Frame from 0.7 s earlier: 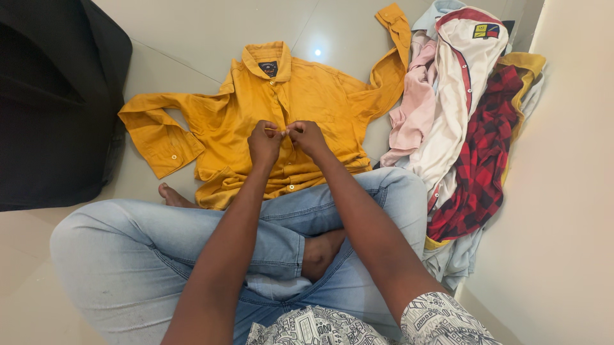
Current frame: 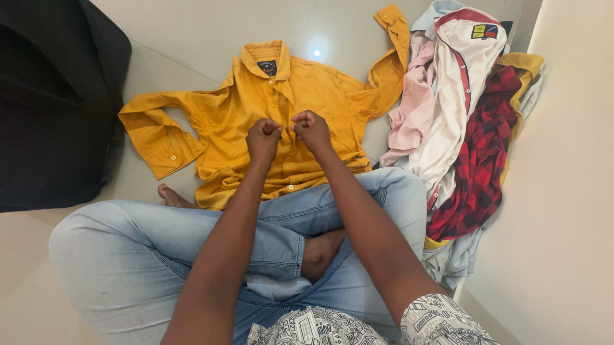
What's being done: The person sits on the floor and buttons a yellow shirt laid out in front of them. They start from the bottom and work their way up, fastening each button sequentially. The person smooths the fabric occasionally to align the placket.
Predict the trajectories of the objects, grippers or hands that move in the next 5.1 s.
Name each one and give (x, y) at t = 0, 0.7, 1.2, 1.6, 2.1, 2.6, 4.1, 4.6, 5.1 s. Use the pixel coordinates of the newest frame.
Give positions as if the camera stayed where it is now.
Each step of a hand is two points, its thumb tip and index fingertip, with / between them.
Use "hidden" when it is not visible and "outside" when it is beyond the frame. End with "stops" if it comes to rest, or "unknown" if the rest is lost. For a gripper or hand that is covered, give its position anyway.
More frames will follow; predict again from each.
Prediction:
yellow button-up shirt: (286, 129) (286, 129) (287, 129) (286, 129) (286, 129) (287, 129) (285, 133) (287, 153) (290, 160)
left hand: (280, 129)/(277, 127) (284, 132)/(280, 126) (284, 130)/(282, 128) (283, 131)/(280, 128) (283, 130)/(279, 129) (284, 128)/(282, 130) (286, 136)/(266, 120) (291, 161)/(259, 133) (300, 170)/(268, 132)
right hand: (292, 128)/(293, 121) (289, 129)/(293, 123) (291, 128)/(294, 122) (290, 128)/(294, 122) (290, 127)/(292, 122) (287, 130)/(293, 123) (300, 126)/(306, 110) (309, 148)/(325, 132) (311, 161)/(321, 132)

